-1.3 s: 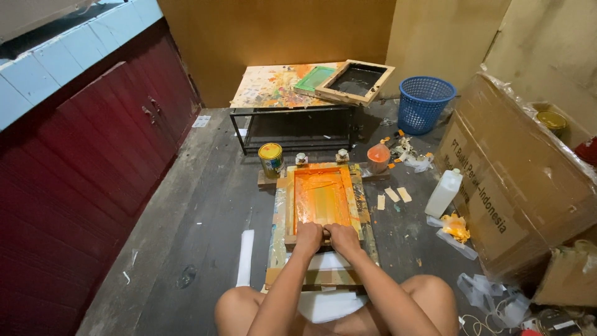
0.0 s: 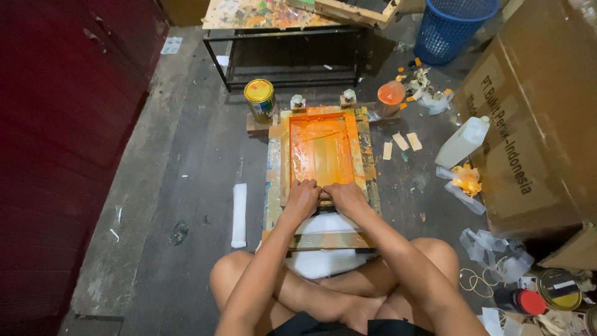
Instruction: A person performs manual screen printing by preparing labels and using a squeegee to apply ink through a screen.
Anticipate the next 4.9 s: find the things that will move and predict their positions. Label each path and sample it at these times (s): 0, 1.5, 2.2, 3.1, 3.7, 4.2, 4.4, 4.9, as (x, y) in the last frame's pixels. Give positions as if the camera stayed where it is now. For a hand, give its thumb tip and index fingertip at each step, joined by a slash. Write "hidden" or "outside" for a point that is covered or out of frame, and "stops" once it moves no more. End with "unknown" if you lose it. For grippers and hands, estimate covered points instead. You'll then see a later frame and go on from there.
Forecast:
wooden squeegee: (325, 193) (322, 145) (327, 196) (325, 203) (323, 203) (323, 202) (323, 201) (335, 179)
left hand: (319, 196)/(317, 194) (313, 148)/(317, 145) (319, 198)/(319, 199) (308, 227)/(303, 196) (288, 222)/(281, 198) (290, 218)/(291, 202) stops
right hand: (333, 195)/(324, 190) (328, 144)/(320, 144) (337, 202)/(333, 203) (333, 208)/(331, 200) (330, 207)/(330, 204) (327, 205)/(328, 198) (327, 205)/(328, 198) (337, 179)/(347, 184)

